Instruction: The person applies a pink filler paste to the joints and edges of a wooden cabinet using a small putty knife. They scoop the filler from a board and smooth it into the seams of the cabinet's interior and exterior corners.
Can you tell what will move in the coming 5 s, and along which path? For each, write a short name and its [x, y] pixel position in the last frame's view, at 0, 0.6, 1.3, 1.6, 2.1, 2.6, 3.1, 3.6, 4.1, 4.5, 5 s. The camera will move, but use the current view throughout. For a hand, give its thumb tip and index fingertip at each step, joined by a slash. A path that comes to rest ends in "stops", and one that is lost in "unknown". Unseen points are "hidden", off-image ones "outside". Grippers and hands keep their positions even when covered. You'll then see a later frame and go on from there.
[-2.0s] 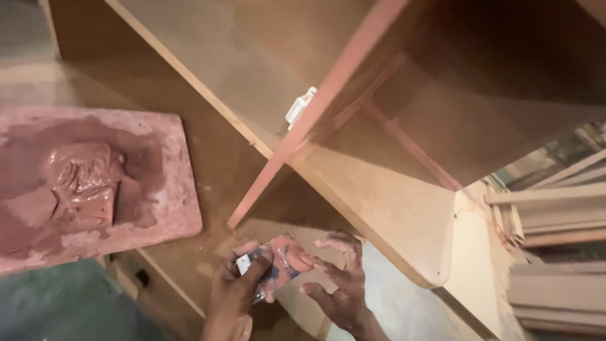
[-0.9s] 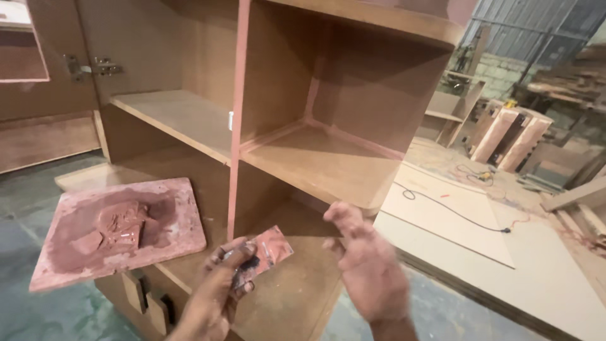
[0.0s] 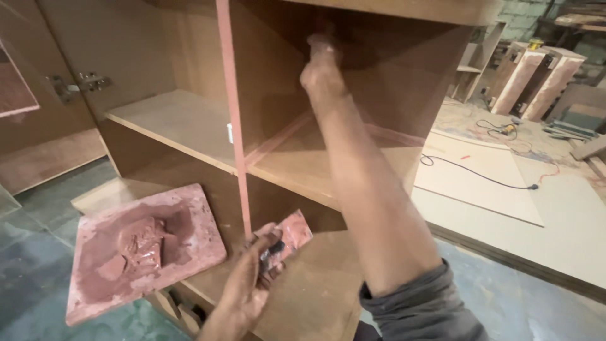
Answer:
small flat metal putty knife: [281, 242] [230, 245] [252, 240] [225, 253] [224, 260] [220, 259] [238, 274] [287, 258] [228, 229] [210, 240] [251, 240]
left hand: [274, 234]/[275, 226] [216, 235]/[219, 223] [238, 231]/[243, 218] [210, 243]/[216, 226] [208, 257]/[215, 237] [204, 256]/[206, 238] [220, 266]/[225, 258] [276, 247]/[277, 242] [215, 226]/[217, 224] [198, 238]/[201, 233] [237, 232]/[238, 226]
right hand: [310, 35]/[312, 19] [304, 15]/[302, 2] [328, 37]/[333, 33] [330, 41]/[330, 30] [293, 43]/[304, 11] [185, 62]/[189, 3] [294, 257]/[260, 237] [328, 290]/[329, 268] [312, 156]/[310, 111] [277, 35]/[290, 8] [273, 141]/[242, 96]

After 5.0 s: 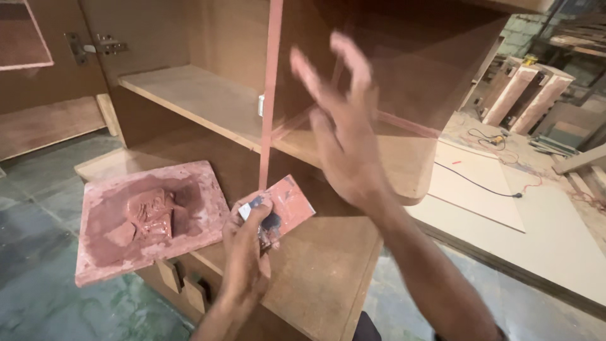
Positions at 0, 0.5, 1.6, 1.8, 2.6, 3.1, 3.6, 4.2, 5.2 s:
small flat metal putty knife: [277, 211] [340, 213] [331, 145] [338, 127] [334, 131] [340, 134] [337, 134] [356, 144] [411, 151]
left hand: [264, 202]/[265, 197] [333, 196]/[332, 188] [327, 132]/[325, 125] [336, 117]/[333, 109] [338, 127]/[332, 111] [345, 132]/[338, 118] [342, 131]/[335, 115] [350, 137]/[349, 121] [392, 138]/[390, 127]
right hand: [319, 112]/[299, 62] [402, 230]/[380, 211] [417, 70]/[400, 40] [399, 39]/[390, 17] [415, 39]/[396, 9] [417, 32]/[401, 2] [448, 14]/outside [591, 44]/[539, 10] [433, 189]/[451, 138]

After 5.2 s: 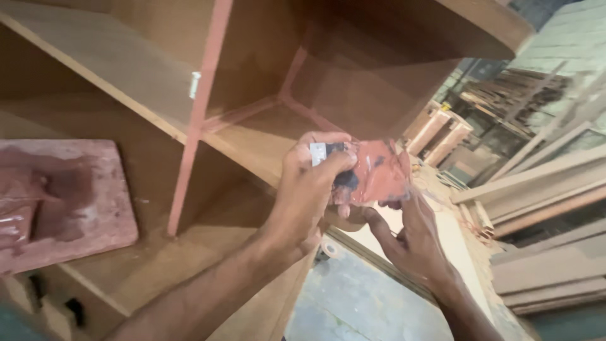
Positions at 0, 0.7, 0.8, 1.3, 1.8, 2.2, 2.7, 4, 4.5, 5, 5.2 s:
small flat metal putty knife: [362, 171] [297, 126] [288, 134] [280, 152] [306, 180] [380, 224] [334, 307] [191, 233] [195, 243] stops
left hand: [345, 153]/[343, 141] [271, 113]/[275, 97] [264, 115]/[269, 100] [263, 131]/[267, 121] [297, 161]/[296, 144] [375, 205]/[369, 193] [332, 288]/[328, 276] [184, 228]/[185, 218] [194, 238]/[194, 225] stops
right hand: [373, 213]/[398, 163] [352, 106]/[347, 60] [338, 79]/[336, 38] [362, 62]/[365, 34] [506, 109]/[490, 91] [461, 263]/[451, 198] outside/[379, 299] [250, 203]/[260, 175] [246, 158]/[248, 132] [270, 171]/[273, 148] [280, 165]/[283, 143]

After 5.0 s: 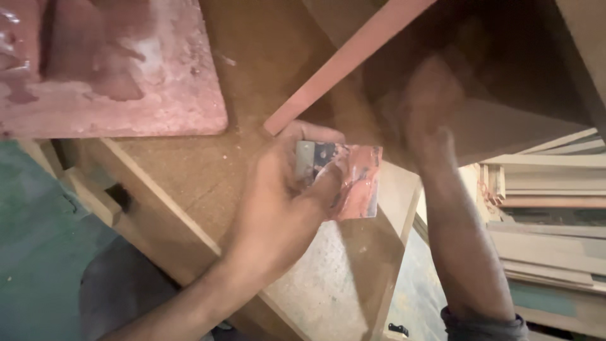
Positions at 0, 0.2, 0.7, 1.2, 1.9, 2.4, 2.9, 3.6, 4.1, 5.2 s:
small flat metal putty knife: [339, 180] [339, 182] [342, 183] [343, 185] [343, 194] [341, 188] [333, 187] [325, 171] [331, 179] [330, 177]
left hand: [338, 168]/[339, 145] [339, 170]/[340, 150] [338, 172]/[339, 152] [349, 177]/[350, 156] [346, 185]/[348, 165] [339, 181]/[340, 157] [330, 165]/[324, 132] [316, 155]/[313, 131] [325, 159]/[322, 133] [327, 155]/[324, 127]
right hand: [404, 76]/[433, 38] [419, 71]/[448, 35] [405, 79]/[432, 43] [405, 70]/[431, 34] [413, 73]/[439, 40] [407, 77]/[431, 45] [389, 125]/[406, 80] [373, 232]/[392, 200] [360, 77]/[402, 36] [378, 114]/[383, 86]

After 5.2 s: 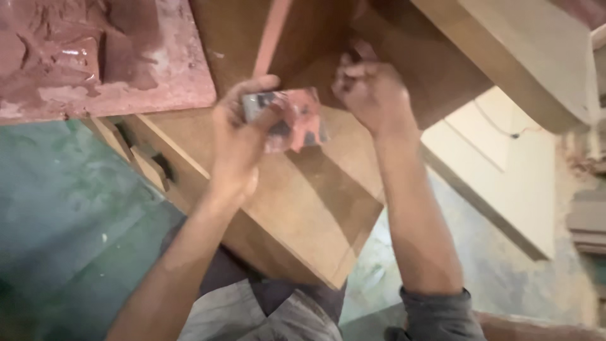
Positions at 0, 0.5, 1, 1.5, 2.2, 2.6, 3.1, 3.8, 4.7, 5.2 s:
small flat metal putty knife: [287, 119] [281, 108] [280, 106] [301, 125] [296, 119] [291, 120] [298, 123] [291, 115] [296, 125] [315, 130]
left hand: [279, 102]/[275, 82] [272, 97]/[269, 77] [272, 92]/[268, 75] [298, 110]/[295, 90] [289, 104]/[289, 90] [285, 103]/[285, 88] [290, 112]/[292, 92] [283, 100]/[280, 82] [290, 105]/[288, 87] [304, 116]/[303, 93]
right hand: [355, 75]/[359, 50] [336, 27]/[336, 30] [360, 61]/[372, 40] [358, 149]/[358, 99] [318, 173]/[323, 140] [325, 184]/[328, 134] [348, 163]/[352, 130] [361, 94]/[358, 71] [380, 25]/[370, 16] [366, 151]/[361, 105]

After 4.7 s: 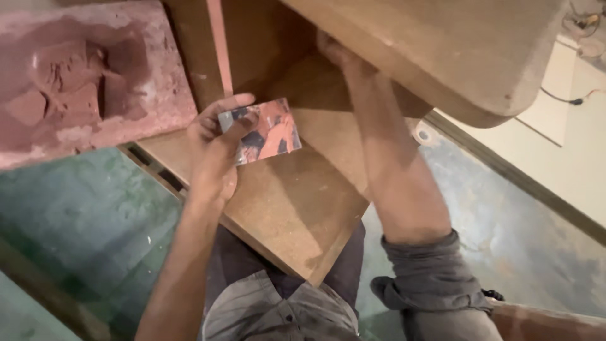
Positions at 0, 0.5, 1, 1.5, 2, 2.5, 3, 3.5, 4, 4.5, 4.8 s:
small flat metal putty knife: [260, 132] [279, 134] [284, 146] [269, 132] [272, 139] [269, 140] [292, 142] [305, 143] [279, 131] [282, 144] [282, 141]
left hand: [251, 115]/[248, 97] [264, 123]/[265, 100] [270, 133]/[270, 106] [255, 123]/[247, 102] [258, 133]/[251, 107] [254, 129]/[243, 101] [280, 132]/[264, 100] [292, 136]/[284, 109] [266, 124]/[250, 100] [267, 135]/[257, 107] [270, 134]/[257, 105]
right hand: [361, 10]/[347, 3] [332, 148]/[314, 106] [327, 167]/[319, 132] [350, 143]/[336, 127] [338, 56]/[322, 45] [376, 89]/[346, 66] [391, 134]/[369, 109] [325, 182]/[326, 146] [371, 100]/[349, 80] [413, 107]/[387, 95] [363, 88]/[358, 67]

